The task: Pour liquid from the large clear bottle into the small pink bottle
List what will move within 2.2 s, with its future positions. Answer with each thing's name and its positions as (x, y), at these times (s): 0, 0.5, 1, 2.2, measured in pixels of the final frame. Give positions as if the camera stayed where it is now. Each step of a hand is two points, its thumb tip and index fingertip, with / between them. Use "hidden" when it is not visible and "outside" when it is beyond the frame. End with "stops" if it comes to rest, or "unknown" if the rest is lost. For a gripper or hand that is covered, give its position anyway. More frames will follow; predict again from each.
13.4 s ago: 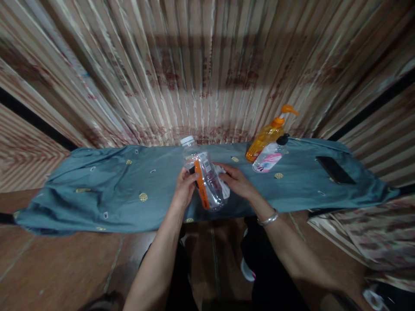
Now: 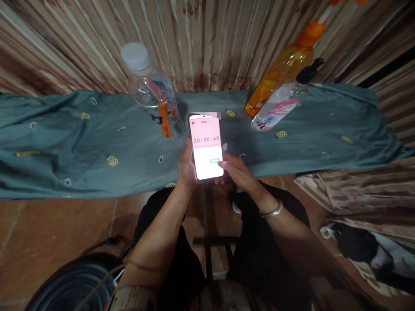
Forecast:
black smartphone: (206, 147) (206, 148) (209, 149) (218, 156)
right hand: (213, 162)/(207, 163) (212, 159)/(208, 164) (222, 151)/(217, 160) (230, 143)/(222, 148)

